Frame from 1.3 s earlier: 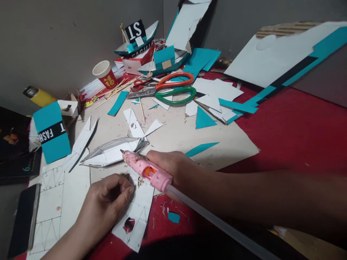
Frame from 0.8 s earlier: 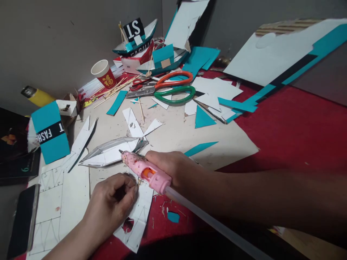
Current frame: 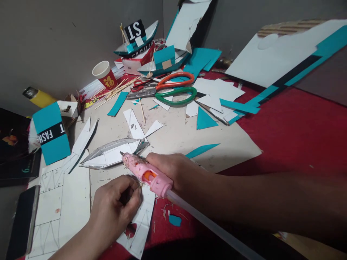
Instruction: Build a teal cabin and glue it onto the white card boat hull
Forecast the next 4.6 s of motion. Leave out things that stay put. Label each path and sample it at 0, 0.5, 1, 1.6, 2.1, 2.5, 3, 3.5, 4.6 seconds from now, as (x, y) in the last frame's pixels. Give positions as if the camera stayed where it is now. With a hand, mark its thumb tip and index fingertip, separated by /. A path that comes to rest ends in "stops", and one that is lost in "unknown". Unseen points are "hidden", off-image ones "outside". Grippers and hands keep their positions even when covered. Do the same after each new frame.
pink hot glue gun: (149, 175) (150, 172) (164, 157) (176, 152) (187, 154) (198, 152) hidden hidden hidden
white and teal card strip with window holes: (139, 218) (138, 207) (134, 201) (129, 202) (139, 183) (134, 175) (166, 100) (165, 94) (175, 69)
left hand: (137, 191)/(137, 195) (123, 187)/(122, 198) (134, 195)/(133, 181) (130, 193)/(135, 192) (103, 234)/(117, 200) (90, 185)/(69, 181) (73, 176)/(71, 179) (168, 169)/(168, 169) (162, 132)/(167, 135)
right hand: (150, 187)/(157, 180) (151, 184)/(154, 180) (151, 175)/(139, 162) (148, 173)/(133, 141) (146, 200)/(159, 189) (150, 202)/(160, 179) unknown

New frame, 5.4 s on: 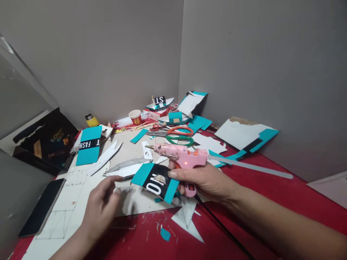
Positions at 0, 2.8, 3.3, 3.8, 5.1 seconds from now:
pink hot glue gun: (185, 157) (196, 165) (150, 147) (149, 135) (162, 163)
white and teal card strip with window holes: (156, 182) (140, 205) stops
white card boat hull: (126, 169) (126, 169) (126, 170) (129, 150) (129, 147)
short thin wooden stick: hidden hidden (106, 189) (103, 187) (142, 183)
left hand: (121, 186)/(122, 178) (123, 187)/(119, 195) (119, 189)/(117, 195) (116, 186)/(115, 191) (136, 154)/(153, 171)
right hand: (168, 172)/(173, 172) (193, 170)/(195, 173) (145, 157)/(149, 158) (140, 145)/(142, 142) (144, 175)/(148, 177)

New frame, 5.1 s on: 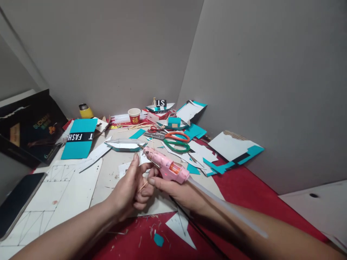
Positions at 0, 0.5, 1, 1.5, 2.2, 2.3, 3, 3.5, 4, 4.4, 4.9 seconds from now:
pink hot glue gun: (168, 167) (175, 160) (180, 154) (175, 172) hidden hidden hidden hidden hidden (175, 178) (176, 178)
short thin wooden stick: (144, 186) (152, 181) (143, 186) (133, 177) (143, 178) (142, 179) (140, 170) hidden hidden hidden hidden
left hand: (140, 154)/(155, 174) (156, 183)/(153, 185) (152, 176)/(149, 181) (141, 168)/(139, 173) (142, 182)/(143, 191) (141, 181)/(142, 191) (137, 172)/(141, 177) (128, 165)/(132, 166) (117, 148)/(117, 148) (122, 152)/(120, 154) (118, 152)/(116, 158)
right hand: (148, 178)/(150, 180) (156, 172)/(160, 175) (160, 161)/(162, 167) (178, 178)/(180, 173) (149, 177)/(151, 181) (149, 177)/(150, 182) (144, 173)/(146, 178) (138, 163)/(140, 171) (148, 174)/(152, 180) (177, 187)/(173, 172) (187, 185)/(185, 184)

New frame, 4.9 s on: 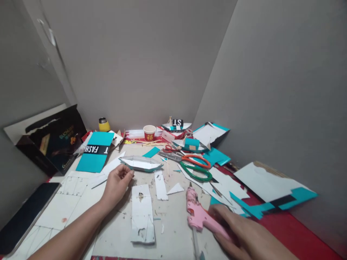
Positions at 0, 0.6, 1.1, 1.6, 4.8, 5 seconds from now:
pink hot glue gun: (200, 214) (293, 259) (204, 199) (198, 199) (190, 236) (191, 237)
white and teal card strip with window holes: (143, 213) (143, 213) (143, 213) (143, 209) (151, 208) (151, 208)
left hand: (134, 172)/(131, 177) (136, 170)/(131, 172) (159, 201)/(152, 207) (143, 237)/(150, 228) (148, 232)/(148, 245) (147, 232)/(148, 244)
right hand: (215, 228)/(210, 225) (257, 251)/(241, 259) (173, 213)/(178, 219) (172, 213)/(177, 220) (183, 249)/(182, 244) (182, 249)/(179, 240)

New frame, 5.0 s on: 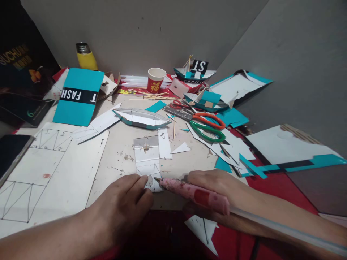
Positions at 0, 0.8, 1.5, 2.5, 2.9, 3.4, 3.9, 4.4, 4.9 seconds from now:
pink hot glue gun: (196, 194) (198, 199) (189, 198) (183, 200) (217, 180) (211, 164) (195, 163) stops
white and teal card strip with window holes: (147, 163) (147, 163) (147, 162) (148, 163) (151, 164) (156, 163) (155, 165) (150, 166) (152, 158)
left hand: (147, 192)/(146, 199) (148, 190)/(146, 198) (137, 182)/(143, 181) (138, 184)/(143, 185) (141, 183)/(146, 185) (152, 180)/(156, 183) (145, 183)/(151, 183) (142, 184)/(150, 187) (146, 182)/(148, 189)
right hand: (185, 203)/(180, 194) (184, 208)/(185, 202) (177, 209)/(167, 195) (175, 211)/(182, 209) (187, 189)/(169, 166) (191, 174)/(172, 151) (209, 175)/(204, 166) (160, 189)/(153, 178) (158, 194)/(148, 173)

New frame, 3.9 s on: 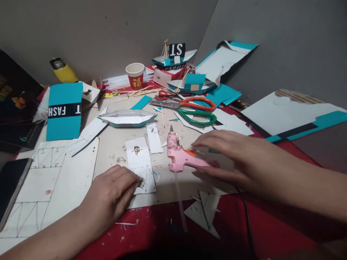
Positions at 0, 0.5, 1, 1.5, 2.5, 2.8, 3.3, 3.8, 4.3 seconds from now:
left hand: (135, 183)/(141, 183) (133, 185)/(140, 186) (137, 182)/(141, 189) (138, 184)/(141, 190) (141, 187)/(141, 196) (138, 188)/(142, 193) (134, 187)/(142, 181) (127, 196)/(137, 185) (127, 197)/(136, 189)
right hand: (197, 164)/(192, 155) (152, 187)/(144, 177) (152, 191)/(139, 173) (150, 193)/(140, 173) (156, 198)/(156, 194) (156, 197)/(156, 194) (160, 195)/(156, 195) stops

